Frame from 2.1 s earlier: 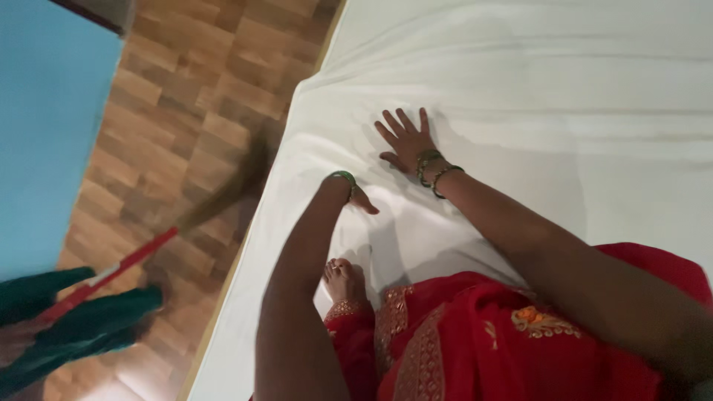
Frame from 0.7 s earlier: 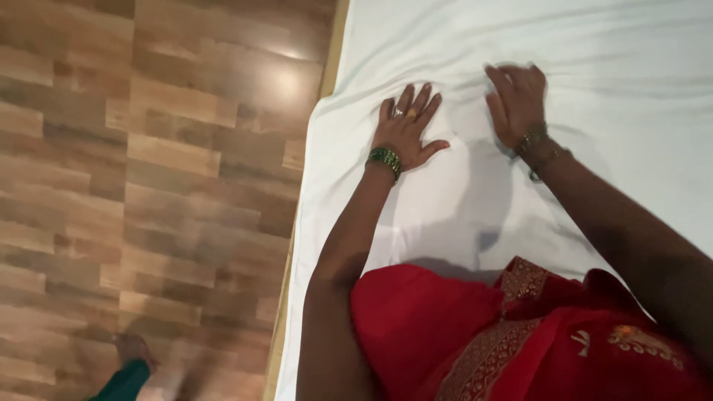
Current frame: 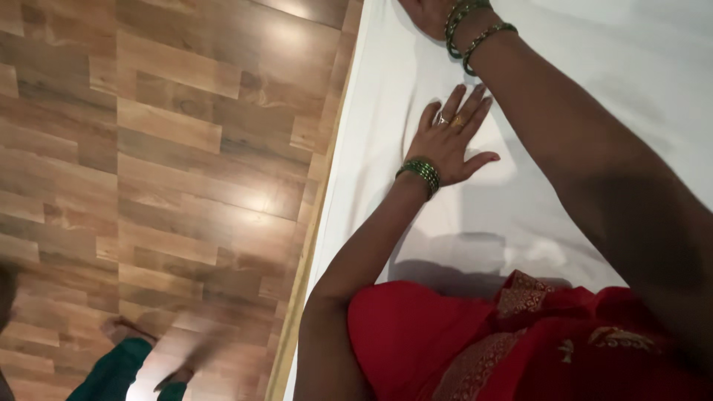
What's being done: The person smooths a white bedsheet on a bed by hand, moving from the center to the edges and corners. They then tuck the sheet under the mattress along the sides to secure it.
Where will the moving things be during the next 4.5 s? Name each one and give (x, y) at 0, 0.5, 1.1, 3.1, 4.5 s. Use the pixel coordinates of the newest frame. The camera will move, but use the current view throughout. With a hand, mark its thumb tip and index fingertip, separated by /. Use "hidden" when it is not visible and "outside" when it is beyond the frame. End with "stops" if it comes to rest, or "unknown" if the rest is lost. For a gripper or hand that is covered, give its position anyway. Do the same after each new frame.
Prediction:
white bedsheet: (524, 195) (500, 192) (627, 147) outside outside
left hand: (497, 155)/(486, 97) (450, 105)/(430, 67) (455, 50)/outside (397, 33)/(358, 50) outside

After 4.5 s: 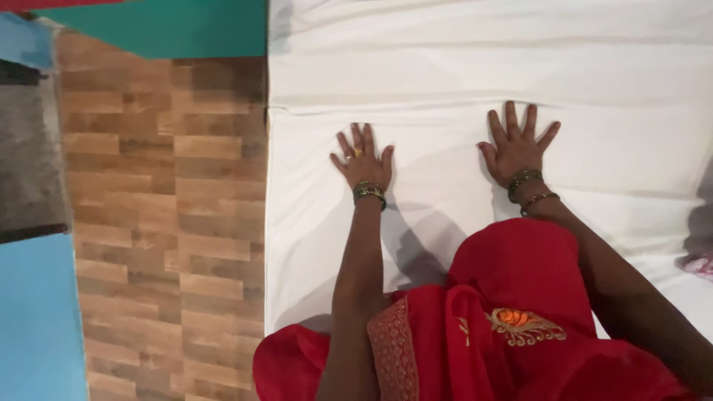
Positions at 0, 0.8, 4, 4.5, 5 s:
white bedsheet: (468, 111) (467, 125) (374, 138) (380, 121) (400, 106)
left hand: (390, 149)/(365, 127) (383, 141)/(357, 118) (319, 41)/(293, 26) (311, 30)/(289, 12) (309, 24)/outside
right hand: (482, 145)/(493, 115) (500, 108)/(505, 88) unknown

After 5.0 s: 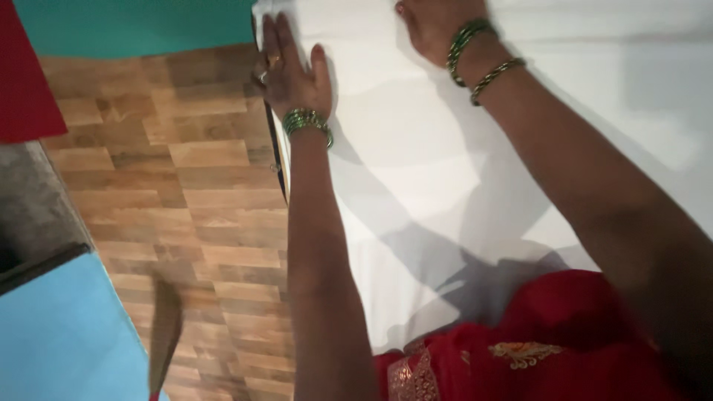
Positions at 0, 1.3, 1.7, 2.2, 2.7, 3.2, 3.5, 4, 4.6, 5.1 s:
white bedsheet: (457, 156) (456, 165) (455, 175) (479, 208) (535, 108) (539, 126) (546, 107) (536, 86) (459, 88) (486, 80)
left hand: (319, 51)/(280, 18) (368, 85)/(330, 57) (369, 79)/(327, 52) (364, 77)/(324, 54) (370, 88)/(329, 60) (380, 90)/(333, 55) (378, 108)/(336, 56) (362, 130)/(329, 90) (341, 129)/(310, 88) (296, 46)/(275, 16)

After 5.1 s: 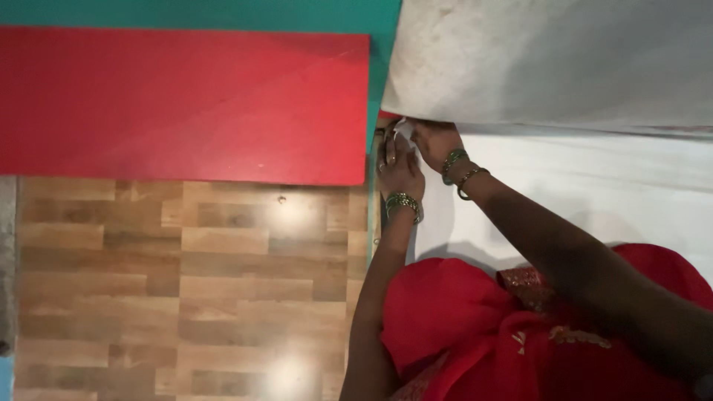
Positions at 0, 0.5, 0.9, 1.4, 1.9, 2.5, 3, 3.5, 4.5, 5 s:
white bedsheet: (557, 184) (536, 175) (537, 165) (558, 179) (547, 180) (555, 173) (574, 188) (568, 180) (601, 190) (592, 189)
left hand: (412, 151)/(397, 132) (400, 160)/(393, 147) (391, 141)/(390, 131) (412, 148)/(395, 115) (416, 140)/(397, 122) (421, 137)/(409, 116) (434, 139)/(425, 122) (445, 143)/(430, 124) (459, 156)/(453, 129) (438, 141)/(430, 131)
right hand: (416, 140)/(409, 122) (406, 135)/(395, 125) (403, 136)/(394, 121) (405, 139)/(399, 124) (417, 135)/(411, 121) (425, 145)/(421, 126) (426, 152)/(423, 142) (451, 153)/(456, 131) (462, 158)/(467, 131) (441, 147)/(436, 132)

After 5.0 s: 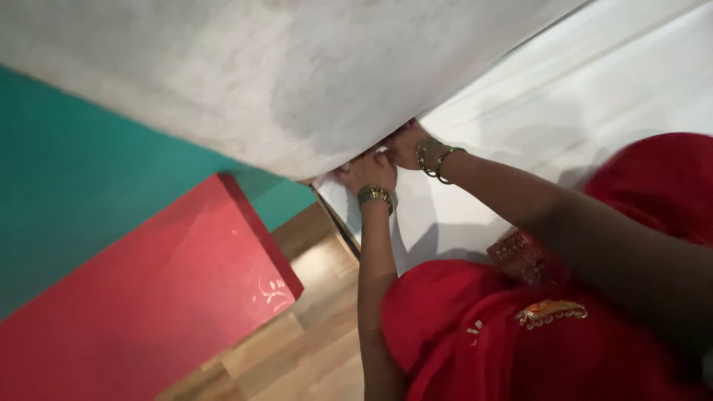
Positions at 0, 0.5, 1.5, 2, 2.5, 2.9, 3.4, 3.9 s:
white bedsheet: (546, 128) (576, 120) (574, 138) (575, 128) (561, 121) (553, 124) (554, 115) (539, 123)
left hand: (380, 156)/(371, 147) (374, 159)/(353, 146) (429, 143)/(415, 117) (431, 126)/(414, 116) (418, 143)/(401, 122) (422, 142)/(408, 121) (420, 137)/(411, 126) (409, 147)/(388, 127)
right hand: (386, 158)/(377, 145) (419, 149)/(406, 121) (434, 145)/(419, 115) (436, 145)/(429, 124) (427, 140)/(421, 107) (425, 143)/(413, 119) (418, 141)/(413, 119) (413, 159)/(402, 133)

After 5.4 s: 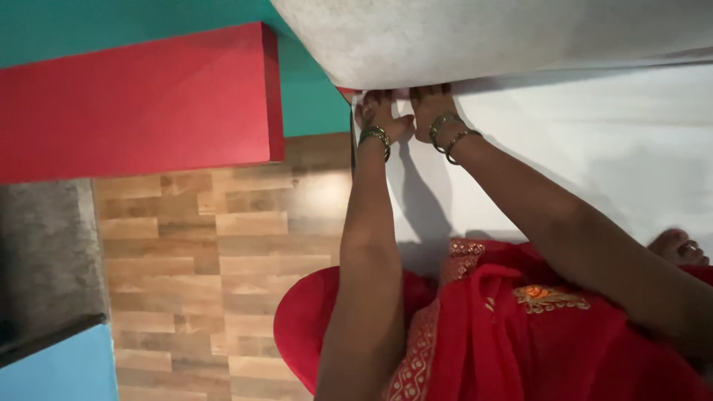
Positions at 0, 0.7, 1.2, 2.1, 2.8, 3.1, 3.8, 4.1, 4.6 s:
white bedsheet: (546, 139) (535, 145) (548, 143) (549, 144) (564, 148) (567, 146) (584, 151) (595, 151) (593, 158)
left hand: (411, 119)/(386, 85) (394, 114)/(378, 94) (388, 108)/(378, 83) (396, 107)/(387, 92) (415, 110)/(411, 104) (419, 122)/(414, 88) (437, 107)/(435, 102) (439, 107)/(439, 87) (438, 108)/(431, 79)
right hand: (413, 122)/(415, 80) (396, 132)/(392, 97) (408, 130)/(394, 93) (408, 132)/(404, 94) (416, 138)/(423, 91) (418, 138)/(422, 99) (436, 138)/(446, 93) (438, 138)/(446, 94) (445, 138)/(465, 91)

